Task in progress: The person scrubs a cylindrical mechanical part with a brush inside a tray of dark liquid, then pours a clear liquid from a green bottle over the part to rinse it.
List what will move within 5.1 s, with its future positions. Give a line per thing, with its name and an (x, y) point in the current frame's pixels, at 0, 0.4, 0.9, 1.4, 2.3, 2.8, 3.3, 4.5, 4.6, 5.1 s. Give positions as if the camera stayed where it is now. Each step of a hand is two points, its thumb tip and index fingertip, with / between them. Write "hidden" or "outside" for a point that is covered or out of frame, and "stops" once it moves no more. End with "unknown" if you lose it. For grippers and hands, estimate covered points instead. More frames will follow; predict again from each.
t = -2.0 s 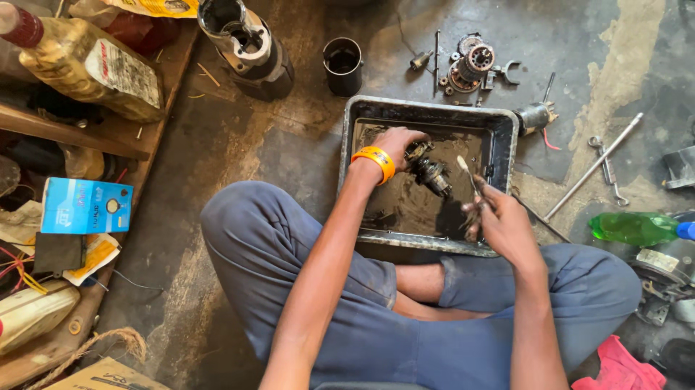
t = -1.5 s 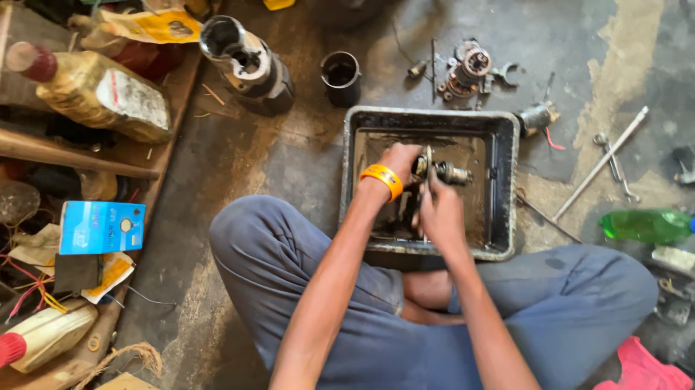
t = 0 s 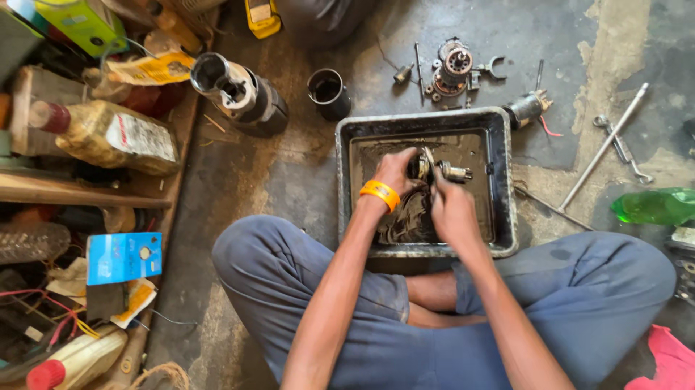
cylindrical metal gear shaft assembly: (439, 170) (442, 178) (439, 171) (440, 180) (433, 177) (437, 178) (444, 186) (442, 178) (440, 184) (443, 177)
dirty toothbrush: (433, 168) (432, 193) (433, 197) (462, 220) (446, 227) (430, 190) (435, 199) (431, 172) (433, 188) (432, 178)
left hand: (424, 183)/(419, 150) (420, 181)/(419, 151) (422, 183)/(417, 151) (421, 176)/(417, 154) (411, 203)/(408, 159) (424, 202)/(412, 164) (426, 201)/(416, 166) stops
right hand: (441, 194)/(438, 179) (433, 200)/(433, 194) (435, 217)/(431, 205) (468, 234)/(466, 231) (463, 238)/(460, 235) (440, 212)/(435, 203) (439, 205)/(437, 187) (436, 203)/(437, 182) (435, 203)/(435, 184) (437, 211)/(436, 194)

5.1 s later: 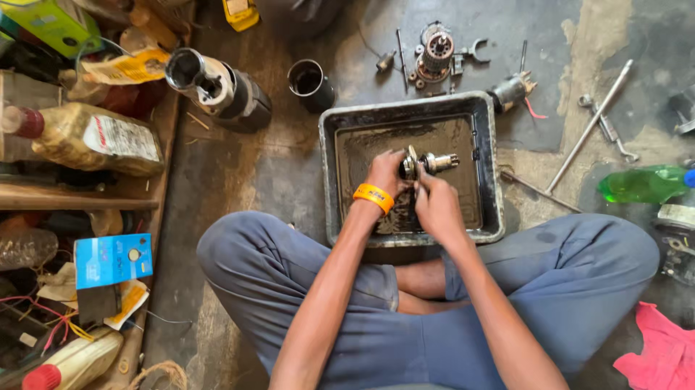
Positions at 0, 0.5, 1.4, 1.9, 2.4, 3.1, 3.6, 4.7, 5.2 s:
cylindrical metal gear shaft assembly: (429, 164) (430, 165) (418, 167) (416, 171) (425, 167) (420, 177) (427, 152) (436, 159) (436, 162)
dirty toothbrush: (416, 166) (418, 167) (423, 168) (421, 169) (416, 169) (440, 203) (432, 213) (426, 160) (433, 178)
left hand: (412, 186)/(406, 158) (415, 183)/(407, 156) (409, 179)/(403, 155) (405, 179)/(402, 155) (412, 181)/(404, 156) (393, 182)/(414, 152) (414, 173)/(403, 137) (420, 178)/(412, 146) (420, 176)/(408, 144)
right hand: (423, 198)/(421, 182) (424, 195)/(421, 178) (434, 202)/(428, 193) (426, 200)/(421, 192) (421, 194)/(417, 188) (452, 217)/(450, 203) (449, 228)/(446, 215) (435, 184)/(431, 176) (443, 192)/(433, 174)

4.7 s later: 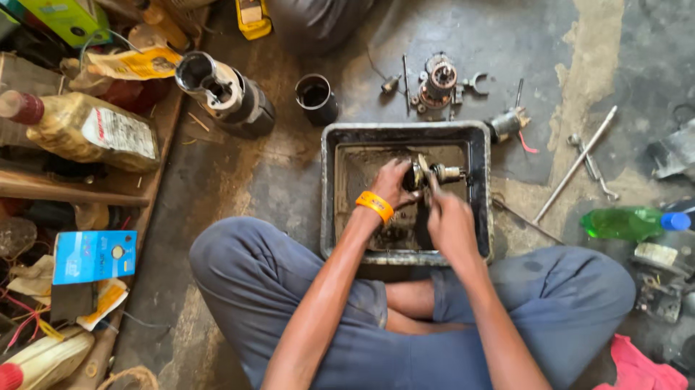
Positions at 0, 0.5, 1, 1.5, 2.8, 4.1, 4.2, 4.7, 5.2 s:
cylindrical metal gear shaft assembly: (435, 174) (435, 177) (435, 164) (435, 171) (437, 165) (438, 160) (437, 163) (439, 168) (438, 171)
dirty toothbrush: (428, 174) (434, 192) (432, 175) (429, 175) (445, 175) (442, 210) (448, 192) (434, 203) (435, 226)
left hand: (419, 192)/(412, 160) (419, 190)/(408, 157) (416, 183)/(409, 155) (416, 189)/(412, 160) (432, 176)/(423, 143) (423, 155)/(404, 146) (422, 160)/(399, 144) (433, 165)/(413, 157) (450, 186)/(427, 157)
right hand: (435, 199)/(432, 190) (442, 207)/(434, 189) (437, 207)/(438, 188) (436, 206)/(434, 194) (446, 196)/(445, 175) (452, 227)/(447, 217) (454, 211)/(452, 200) (435, 219)/(431, 204) (450, 236)/(452, 225)

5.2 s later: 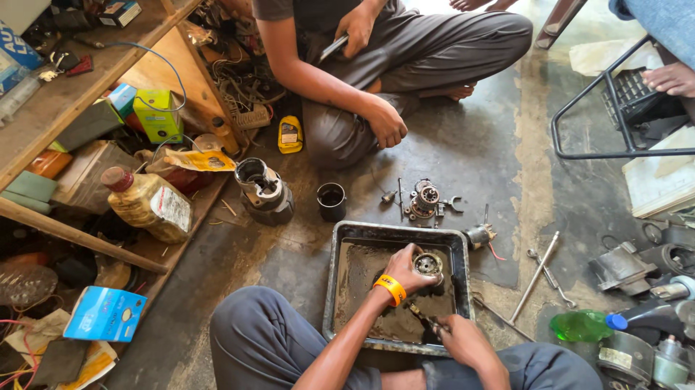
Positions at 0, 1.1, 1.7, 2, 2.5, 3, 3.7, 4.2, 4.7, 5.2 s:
cylindrical metal gear shaft assembly: (428, 265) (405, 270) (411, 270) (410, 270) (409, 271) (403, 273) (397, 267) (401, 268) stops
dirty toothbrush: (425, 319) (428, 313) (440, 279) (433, 277) (429, 276) (422, 277) (430, 310) (433, 289) (428, 288) (425, 294)
left hand: (438, 278)/(419, 253) (414, 287)/(397, 251) (418, 287)/(404, 252) (417, 286)/(401, 253) (415, 288)/(406, 252) (408, 288)/(400, 247) (399, 284)/(397, 251) (401, 288)/(399, 244) (402, 290)/(406, 253) (404, 288)/(404, 253)
right hand: (438, 329)/(440, 320) (441, 327)/(439, 317) (452, 295)/(447, 279) (442, 299)/(437, 278) (436, 294)/(436, 287) (428, 300)/(424, 283) (439, 330)/(438, 323) (445, 312)/(440, 294) (439, 308)/(431, 290) (436, 317)/(433, 311)

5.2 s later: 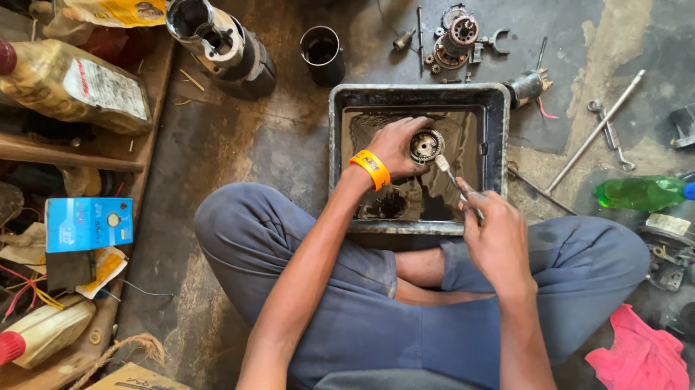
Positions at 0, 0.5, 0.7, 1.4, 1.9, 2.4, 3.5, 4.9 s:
dirty toothbrush: (455, 181) (444, 185) (455, 183) (468, 169) (455, 171) (456, 169) (457, 175) (468, 186)
left hand: (425, 166)/(426, 121) (423, 165)/(423, 121) (407, 163)/(427, 122) (434, 174)/(438, 127) (437, 172)/(438, 125) (430, 175)/(431, 132) (438, 173)/(438, 132) (435, 175)/(441, 132)
right hand: (468, 210)/(465, 201) (459, 209)/(453, 189) (462, 207)/(458, 186) (476, 200)/(471, 181) (463, 195)/(458, 164) (460, 200)/(456, 191) (460, 199)/(461, 182) (483, 210)/(479, 188)

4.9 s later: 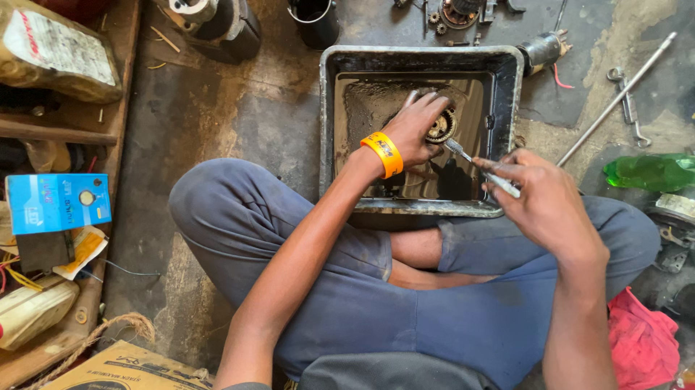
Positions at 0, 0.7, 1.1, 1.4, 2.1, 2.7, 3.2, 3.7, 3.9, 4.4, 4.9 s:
dirty toothbrush: (476, 164) (476, 165) (475, 156) (473, 153) (465, 173) (463, 158) (456, 171) (481, 163) (467, 149) (467, 152) (454, 157)
left hand: (437, 148)/(446, 100) (436, 148)/(444, 101) (440, 151)/(436, 107) (437, 153)/(436, 110) (435, 161)/(453, 108) (431, 140)/(440, 84) (416, 143)/(443, 96) (419, 142)/(439, 92) (426, 145)/(440, 91) (435, 149)/(442, 95) (435, 148)/(434, 97)
right hand: (491, 190)/(487, 166) (483, 190)/(479, 172) (485, 186)/(481, 157) (481, 183)/(478, 159) (477, 191)/(475, 175) (467, 184)/(457, 179) (472, 185)/(465, 180) (490, 187)/(491, 162) (475, 172)/(471, 158) (472, 161)/(470, 156) (458, 173)/(455, 165)

